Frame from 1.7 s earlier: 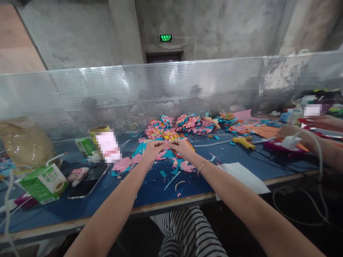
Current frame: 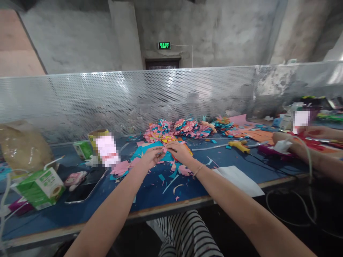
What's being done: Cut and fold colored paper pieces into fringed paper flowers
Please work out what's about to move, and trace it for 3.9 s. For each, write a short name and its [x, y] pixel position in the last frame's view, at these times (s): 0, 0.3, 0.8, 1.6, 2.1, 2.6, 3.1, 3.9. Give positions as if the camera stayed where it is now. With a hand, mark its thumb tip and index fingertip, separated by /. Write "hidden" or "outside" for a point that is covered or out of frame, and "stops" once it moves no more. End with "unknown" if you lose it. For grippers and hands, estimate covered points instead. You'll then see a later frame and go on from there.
right hand: [168, 149]/[164, 150] [167, 151]/[164, 150] [166, 150]/[163, 149] [168, 151]/[165, 150] [168, 151]/[166, 151] [167, 149]/[168, 150] [167, 149]/[168, 144] [169, 147]/[169, 138]

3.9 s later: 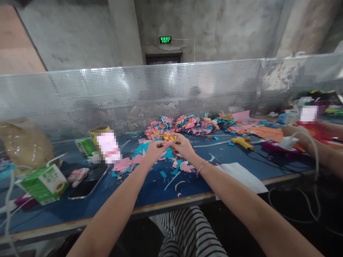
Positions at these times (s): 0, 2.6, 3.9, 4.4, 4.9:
small folded pink paper piece: [167, 143] [157, 155] stops
left hand: [171, 145]/[169, 146] [157, 154]/[159, 155] [142, 158]/[139, 156] [144, 157]/[141, 157] unknown
right hand: [170, 144]/[170, 135] [176, 154]/[172, 152] [180, 153]/[176, 152] stops

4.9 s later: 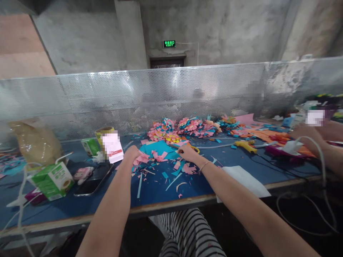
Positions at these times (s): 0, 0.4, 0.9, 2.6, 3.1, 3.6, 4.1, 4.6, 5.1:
pink paper square: hidden [142, 149] [157, 147] [170, 148] [169, 148] [171, 143] [172, 143] [171, 144] [168, 145]
right hand: [181, 154]/[178, 154] [181, 154]/[178, 154] [172, 149]/[171, 146] [173, 146]/[174, 147] [173, 146]/[174, 147] [175, 143]/[176, 142] [174, 142]/[173, 140] [175, 144]/[172, 139] [173, 145]/[167, 142]

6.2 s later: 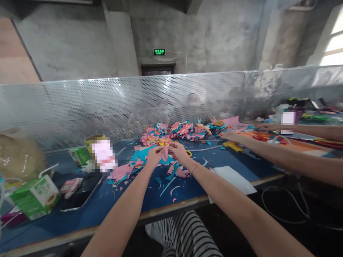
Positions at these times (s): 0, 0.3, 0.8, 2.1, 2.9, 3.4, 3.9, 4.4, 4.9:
right hand: [167, 147]/[168, 145] [168, 147]/[170, 147] [169, 145]/[170, 146] [168, 145]/[172, 149] [163, 151]/[168, 153] [163, 157]/[168, 157] [164, 159]/[168, 157] [167, 148]/[170, 154] [169, 145]/[173, 151]

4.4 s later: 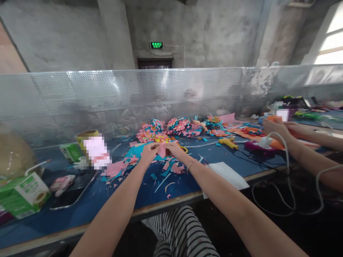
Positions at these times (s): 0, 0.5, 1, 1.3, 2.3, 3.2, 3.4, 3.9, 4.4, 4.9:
pink paper square: [161, 150] [163, 150] [163, 149] [161, 146] [163, 148] [151, 140] [151, 139] stops
red and yellow handled scissors: [181, 148] [181, 148] [181, 148] [181, 148] [181, 148] [170, 144] [171, 148] stops
left hand: [162, 146]/[162, 144] [164, 147]/[162, 144] [162, 148]/[164, 147] [159, 148]/[160, 142] [159, 149]/[159, 149] [152, 144]/[152, 146] [151, 142]/[152, 144] [154, 139]/[154, 141] stops
right hand: [162, 144]/[165, 151] [165, 141]/[168, 148] [164, 143]/[167, 148] [166, 143]/[163, 140] [170, 144]/[165, 141] [169, 146]/[172, 147] [164, 147]/[169, 147] [162, 151]/[164, 150] [163, 152]/[165, 152] [164, 151]/[168, 153]

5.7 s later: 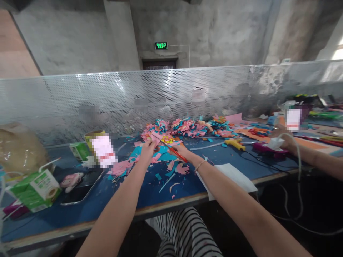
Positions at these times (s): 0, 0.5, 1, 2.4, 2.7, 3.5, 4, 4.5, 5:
pink paper square: [156, 138] [158, 139] [160, 140] [160, 147] [160, 144] [168, 148] stops
red and yellow handled scissors: [173, 150] [174, 149] [174, 148] [183, 149] [183, 146] [189, 146] stops
left hand: [157, 140]/[157, 143] [159, 141]/[159, 144] [162, 142]/[161, 145] [161, 145]/[161, 145] [162, 146]/[159, 146] [169, 147]/[167, 149] [169, 148]/[167, 146] [166, 150]/[164, 149] [164, 145]/[164, 144]

